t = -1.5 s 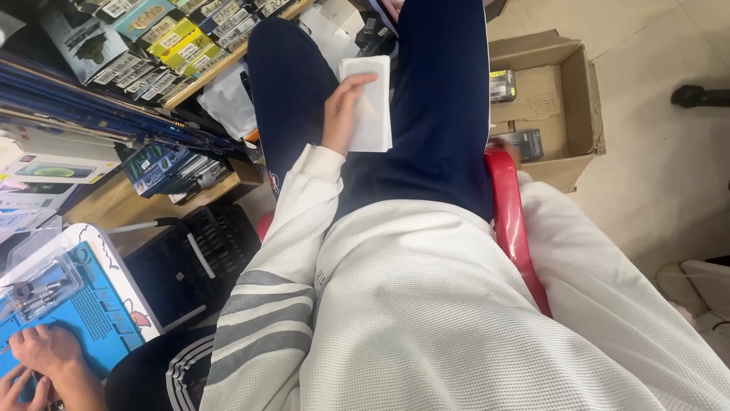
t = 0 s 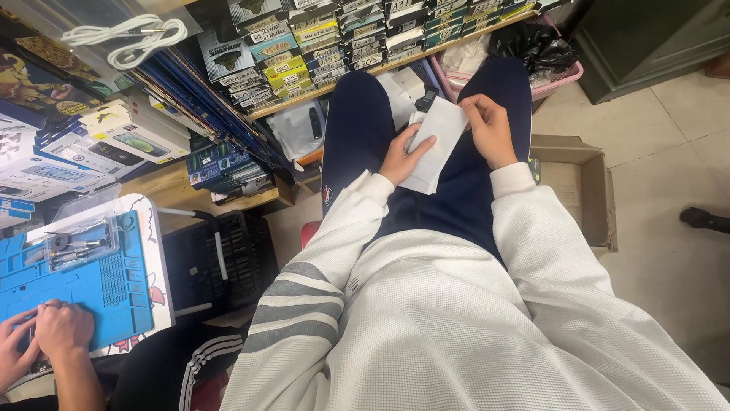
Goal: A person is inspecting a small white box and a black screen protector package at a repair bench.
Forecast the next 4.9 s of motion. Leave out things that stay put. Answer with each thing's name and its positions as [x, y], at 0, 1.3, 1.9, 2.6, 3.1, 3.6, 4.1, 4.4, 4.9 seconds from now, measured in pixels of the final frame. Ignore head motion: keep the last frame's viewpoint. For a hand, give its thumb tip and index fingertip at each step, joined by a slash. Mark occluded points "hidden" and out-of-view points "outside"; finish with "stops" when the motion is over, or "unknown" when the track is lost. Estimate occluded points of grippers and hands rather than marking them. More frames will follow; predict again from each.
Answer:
black and gold screen protector: hidden [499, 83] [458, 107] [445, 93] [453, 103] [457, 107] [451, 100] stops
left hand: [436, 138]/[434, 129] [423, 130]/[426, 127] [428, 135]/[433, 131] [422, 124]/[427, 127] [425, 132]/[431, 130] [428, 134]/[433, 131] [426, 128]/[431, 134] stops
right hand: [465, 101]/[456, 106] [528, 81]/[520, 74] [475, 93]/[491, 65] [440, 118]/[425, 107] [457, 105]/[456, 76] [461, 100]/[453, 79] [428, 130]/[414, 113] [440, 119]/[426, 109] [457, 104]/[451, 77]

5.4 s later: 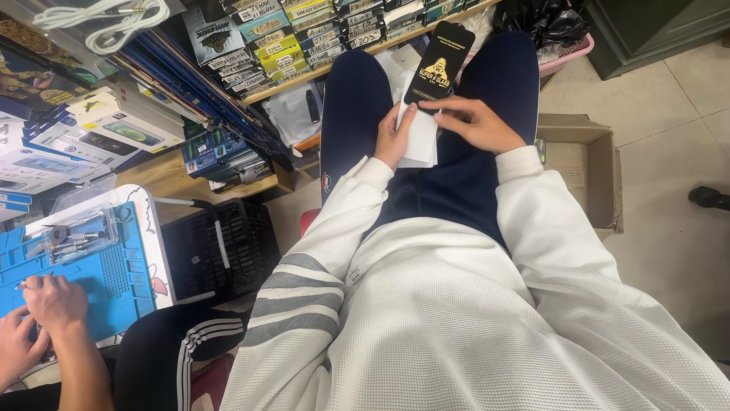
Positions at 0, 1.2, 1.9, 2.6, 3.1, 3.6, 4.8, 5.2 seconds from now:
black and gold screen protector: [438, 69] [438, 69] [453, 80] [457, 88] [457, 81] [456, 86] [450, 81] [436, 72]
right hand: [432, 117]/[420, 104] [430, 121]/[419, 113] [457, 86]/[449, 61] [473, 74]/[486, 38] [428, 117]/[410, 106] [476, 75]/[489, 41] [466, 78]/[486, 40] [432, 110]/[417, 91]

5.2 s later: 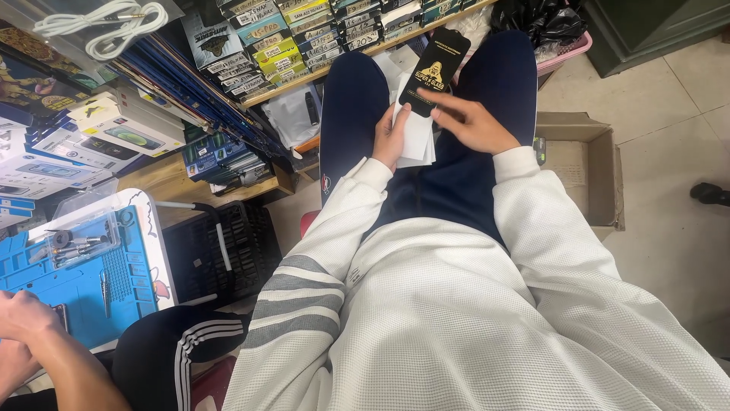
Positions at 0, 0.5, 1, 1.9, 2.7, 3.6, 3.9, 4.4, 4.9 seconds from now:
black and gold screen protector: [433, 72] [434, 70] [449, 83] [454, 87] [453, 81] [445, 75] [448, 79] [441, 77] [436, 71]
white paper sleeve: [416, 128] [418, 127] [426, 134] [429, 136] [425, 134] [421, 131] [423, 132] [420, 130] [418, 129]
left hand: [411, 101]/[418, 107] [413, 102]/[418, 103] [422, 112]/[428, 108] [427, 109]/[430, 118] [423, 106]/[427, 117] [415, 108]/[422, 101] [417, 109]/[424, 106] [414, 107]/[421, 108] [414, 101]/[420, 106]
right hand: [430, 110]/[414, 91] [438, 105]/[423, 99] [461, 79]/[474, 41] [454, 85]/[443, 66] [426, 121]/[411, 106] [432, 123]/[414, 105] [444, 101]/[432, 82] [441, 106]/[434, 73] [427, 124]/[416, 116]

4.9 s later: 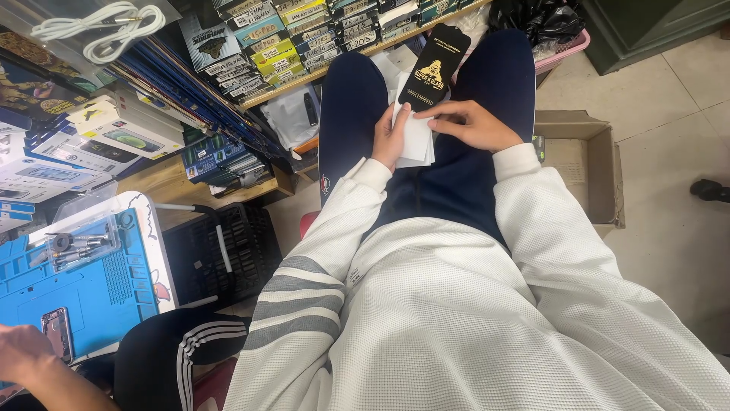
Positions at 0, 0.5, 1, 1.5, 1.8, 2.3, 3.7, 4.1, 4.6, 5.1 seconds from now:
black and gold screen protector: [433, 70] [446, 82] [448, 78] [451, 86] [451, 80] [450, 90] [456, 82] [449, 89] [440, 90] hidden
white paper sleeve: [416, 128] [423, 133] [422, 133] [427, 136] [425, 133] [428, 137] [430, 143] [432, 141] [427, 138] [424, 134]
left hand: [412, 100]/[418, 106] [418, 111]/[422, 104] [417, 109]/[424, 111] [422, 113]/[427, 109] [420, 111]/[425, 105] [414, 108]/[426, 107] [423, 114]/[430, 118] [425, 114]/[431, 114] [424, 114]/[430, 114] [419, 109]/[426, 112]
right hand: [425, 124]/[414, 115] [458, 80]/[477, 40] [430, 119]/[415, 92] [465, 73]/[477, 38] [460, 81]/[457, 67] [452, 92]/[450, 77] [465, 81]/[458, 71] [457, 85]/[470, 53] [451, 93]/[451, 67] [436, 109]/[432, 100]

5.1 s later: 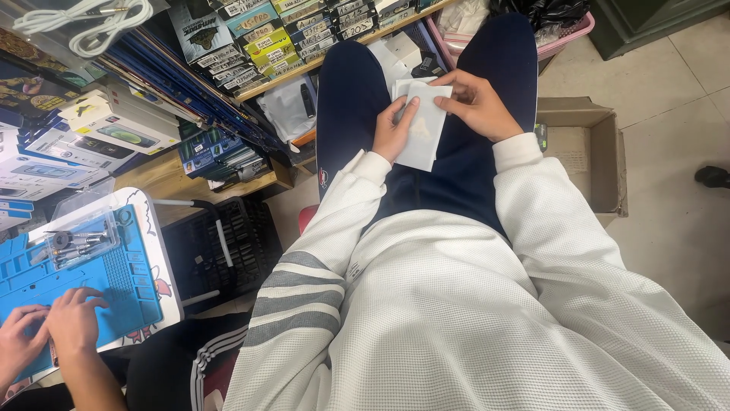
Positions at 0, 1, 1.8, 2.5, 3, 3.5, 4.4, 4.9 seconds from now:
stack of white paper sleeves: [413, 122] [426, 127] [425, 113] [420, 117] [415, 120] [416, 121] [423, 122] [425, 122]
white paper sleeve: [423, 126] [575, 80] hidden hidden hidden hidden hidden hidden
left hand: [417, 99]/[424, 102] [424, 105]/[440, 112] [415, 92]/[430, 100] [410, 107]/[428, 102] [416, 109]/[423, 102] [420, 108]/[413, 89] [428, 112]/[428, 102] [427, 112]/[429, 102]
right hand: [435, 99]/[430, 90] [604, 76]/[616, 74] [509, 190]/[509, 180] [523, 178]/[517, 164] [463, 58]/[460, 50] [436, 86]/[436, 74] [445, 80]/[445, 86] [452, 70]/[450, 67]

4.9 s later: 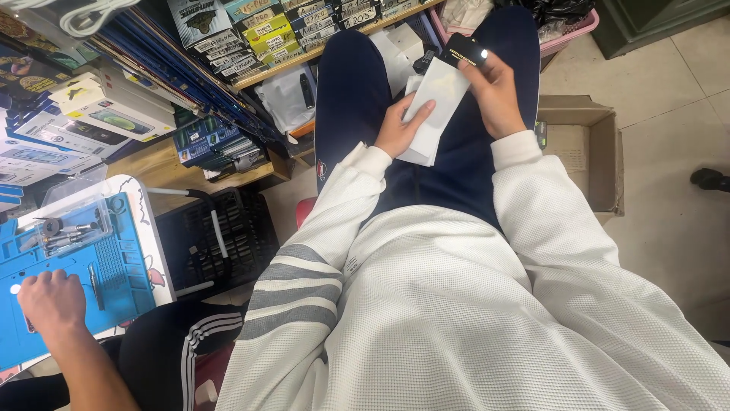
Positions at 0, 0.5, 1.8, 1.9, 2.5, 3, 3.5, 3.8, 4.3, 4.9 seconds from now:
stack of white paper sleeves: [430, 114] [430, 114] [418, 121] [417, 119] [423, 124] [419, 122] [421, 123] [416, 119] [417, 118] [412, 114]
black and gold screen protector: [462, 57] [468, 50] [447, 57] [443, 55] [451, 64] [450, 58] [449, 64] [442, 56] [440, 57] [430, 49]
left hand: [432, 104]/[434, 94] [431, 103]/[432, 93] [420, 95]/[424, 90] [417, 93]/[421, 88] [424, 98]/[426, 91] [424, 96]/[428, 98] [422, 98]/[426, 91] [414, 93]/[420, 88] [416, 92]/[420, 87] [410, 86]/[413, 83]
right hand: [460, 61]/[458, 58] [470, 53]/[481, 73] [446, 71]/[449, 33] [429, 90]/[421, 59] [463, 55]/[486, 15] [421, 106]/[404, 87] [465, 55]/[481, 16] [429, 91]/[419, 63] [459, 60]/[473, 22] [419, 102]/[404, 87]

